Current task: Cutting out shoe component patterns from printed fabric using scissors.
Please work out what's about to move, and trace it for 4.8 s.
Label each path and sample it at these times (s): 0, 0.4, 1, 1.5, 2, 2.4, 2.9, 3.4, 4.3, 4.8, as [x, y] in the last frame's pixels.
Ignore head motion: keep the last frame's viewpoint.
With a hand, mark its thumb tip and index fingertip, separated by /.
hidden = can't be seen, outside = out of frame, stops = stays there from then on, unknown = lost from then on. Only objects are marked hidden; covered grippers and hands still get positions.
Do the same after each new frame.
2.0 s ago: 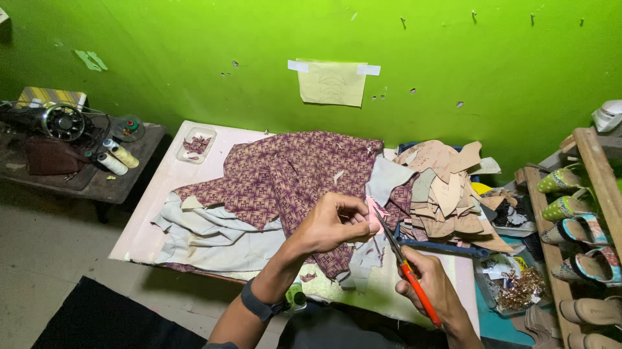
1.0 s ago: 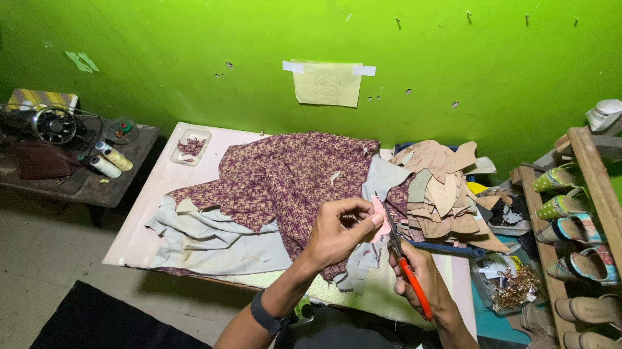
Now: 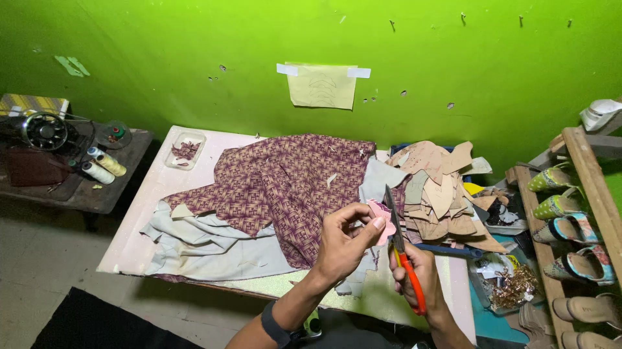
red and yellow handled scissors: [400, 250] [431, 238] [422, 241] [392, 257] [393, 254] [396, 256] [396, 258] [396, 257] [395, 252] [392, 251]
small pink pattern template: [383, 223] [384, 231] [382, 228] [372, 217] [373, 219] [372, 223] [372, 226] [371, 229] [377, 226] [374, 222]
left hand: [381, 221]/[383, 221] [381, 233]/[376, 234] [380, 227]/[380, 225] [371, 215]/[370, 213] [372, 217]/[369, 215] [371, 218]/[368, 216] [371, 223]/[371, 221] stops
right hand: [390, 262]/[393, 267] [395, 248]/[409, 243] [390, 245]/[404, 242] [384, 273]/[382, 264] [396, 274]/[382, 268] [387, 268]/[392, 272] [382, 278]/[399, 270] [387, 282]/[398, 267] [389, 276]/[393, 265] [382, 272]/[387, 261]

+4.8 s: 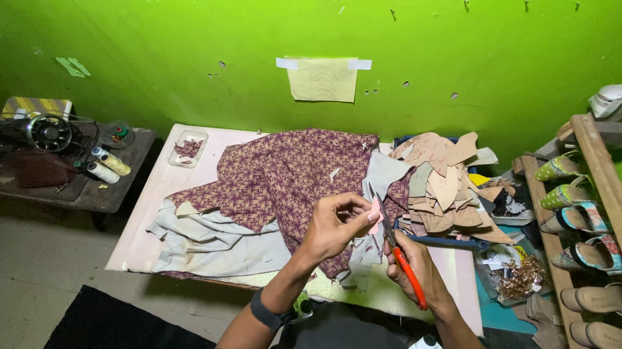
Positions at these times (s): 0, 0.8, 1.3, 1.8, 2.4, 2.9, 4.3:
red and yellow handled scissors: [394, 244] [409, 240] [411, 273] [407, 267] [432, 251] stops
small pink pattern template: [375, 215] [371, 222] [369, 254] [386, 257] [394, 257] [383, 240] hidden
small purple fabric cutout: hidden hidden hidden hidden [403, 256] [422, 257] [401, 272]
left hand: [374, 213]/[374, 213] [371, 219]/[370, 216] [372, 252]/[374, 249] [391, 252]/[386, 255] [394, 260]/[392, 255] [392, 245]/[392, 232] [360, 254]/[364, 232]
right hand: [384, 266]/[390, 255] [392, 258]/[403, 256] [410, 295]/[417, 277] [413, 284]/[416, 285] [407, 257]/[402, 253] [403, 268]/[404, 257] [396, 277]/[396, 271]

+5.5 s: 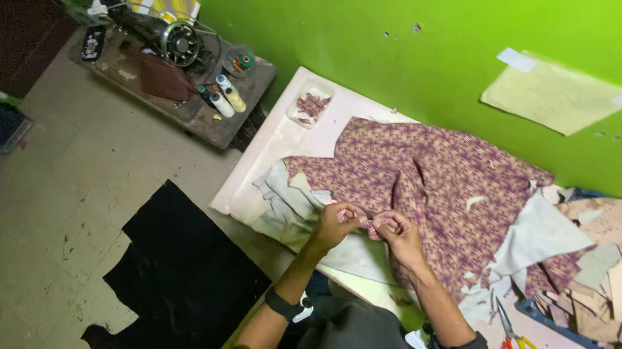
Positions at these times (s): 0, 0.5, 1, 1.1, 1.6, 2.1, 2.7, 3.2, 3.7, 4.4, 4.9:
small pink pattern template: [332, 204] hidden hidden hidden hidden [349, 191] [360, 200] [383, 203] [401, 174] [407, 124] [391, 158]
small purple fabric cutout: [369, 226] [354, 197] [345, 124] [344, 120] hidden hidden hidden hidden hidden hidden hidden
large purple printed fabric: [428, 189] [428, 189] [428, 189] [428, 189] [428, 189] [428, 189] [428, 189] [304, 120] [320, 131] [300, 103] [300, 107]
left hand: [364, 221]/[363, 217] [345, 196]/[346, 195] [333, 147]/[333, 129] [334, 151]/[319, 122] [361, 212]/[358, 173] [350, 197]/[337, 179] [347, 205]/[345, 204] [332, 182]/[320, 175] [345, 181]/[344, 178] [316, 144]/[333, 150] [335, 156]/[350, 158]
right hand: [377, 223]/[375, 219] [359, 199]/[359, 196] [362, 135]/[371, 127] [358, 138]/[374, 128] [357, 212]/[350, 198] [362, 197]/[363, 195] [363, 204]/[366, 194] [386, 207]/[387, 203] [406, 176]/[403, 172] [410, 127]/[408, 122] [396, 161]/[390, 153]

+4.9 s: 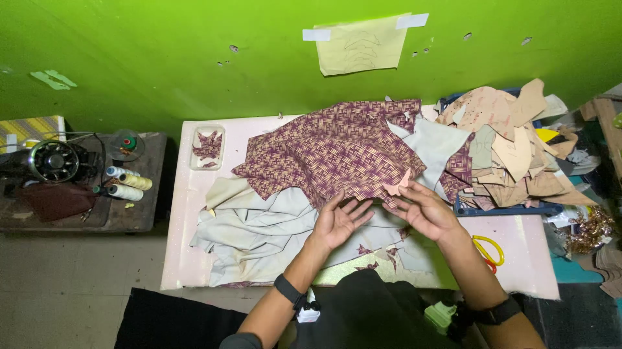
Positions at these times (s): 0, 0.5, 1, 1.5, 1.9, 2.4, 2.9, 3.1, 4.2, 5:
small pink pattern template: [398, 186] [384, 207] [370, 190] [386, 194] [380, 194] [360, 205] [358, 207] [354, 204] [350, 207] [349, 208]
left hand: [340, 190]/[353, 189] [354, 190]/[363, 184] [347, 199]/[351, 190] [344, 198]/[350, 190] [339, 197]/[348, 188] [341, 200]/[353, 195] [352, 207]/[354, 198] [347, 204]/[348, 193] [351, 209]/[346, 196] [352, 211]/[344, 197]
right hand: [404, 189]/[395, 181] [391, 207]/[387, 206] [368, 202]/[369, 199] [394, 192]/[401, 194] [385, 197]/[384, 189] [369, 205]/[371, 196] [366, 206]/[369, 199] [380, 201]/[385, 200] [374, 219]/[362, 200] [367, 212]/[362, 199]

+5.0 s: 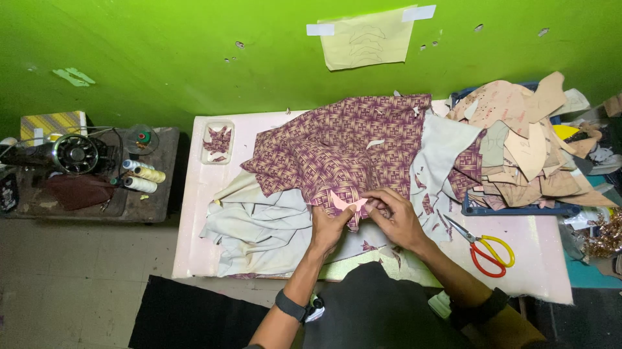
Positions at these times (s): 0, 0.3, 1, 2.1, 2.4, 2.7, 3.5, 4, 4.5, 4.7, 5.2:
small pink pattern template: [350, 204] [350, 205] [347, 193] [399, 181] [412, 178] [413, 181] [395, 188] hidden hidden hidden [462, 244]
large purple printed fabric: [335, 153] [335, 153] [335, 152] [343, 148] [341, 147] [338, 150] [337, 152] [340, 153] [352, 136] [350, 159] [355, 180]
left hand: [353, 207]/[346, 192] [353, 206]/[352, 195] [346, 195]/[346, 185] [286, 160]/[306, 146] [276, 164]/[288, 149] [297, 169]/[312, 157] [367, 195]/[371, 186] [309, 178]/[318, 172] [315, 161]/[307, 133] [339, 208]/[335, 185] [372, 250]/[368, 231]
right hand: [368, 208]/[364, 195] [371, 201]/[366, 196] [374, 192]/[375, 182] [386, 203]/[374, 191] [414, 176]/[411, 168] [424, 167]/[421, 160] [406, 186]/[399, 180] [445, 174]/[443, 170] [490, 129]/[490, 124] [466, 165]/[464, 163] [459, 220]/[467, 206]

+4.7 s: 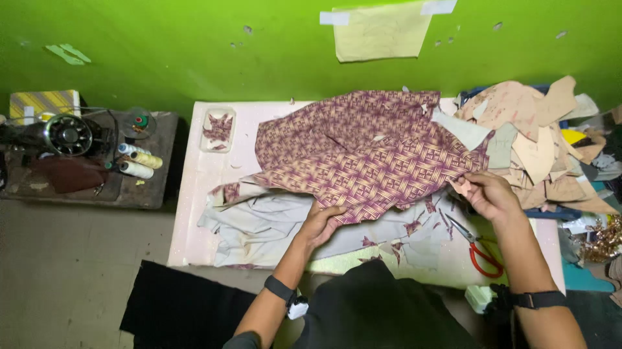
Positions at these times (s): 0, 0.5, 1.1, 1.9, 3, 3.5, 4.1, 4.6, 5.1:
small pink pattern template: hidden [461, 251] [481, 276] [482, 274] [467, 234] [422, 251] stops
large purple printed fabric: [355, 160] [358, 181] [367, 194] [365, 195] [362, 193] [369, 194] stops
left hand: [342, 209]/[339, 184] [372, 252]/[368, 233] [296, 259]/[344, 223] [400, 241]/[406, 229] [398, 244]/[390, 230] [412, 252]/[405, 241] [415, 255]/[408, 244] [412, 254]/[404, 242] [412, 257]/[406, 248]
right hand: [470, 173]/[468, 170] [460, 227]/[469, 214] [452, 233]/[444, 228] [443, 239]/[443, 240] [459, 244]/[453, 224] [427, 248]/[430, 228] [431, 244]/[430, 236] [453, 248]/[422, 251] [432, 243]/[425, 231]

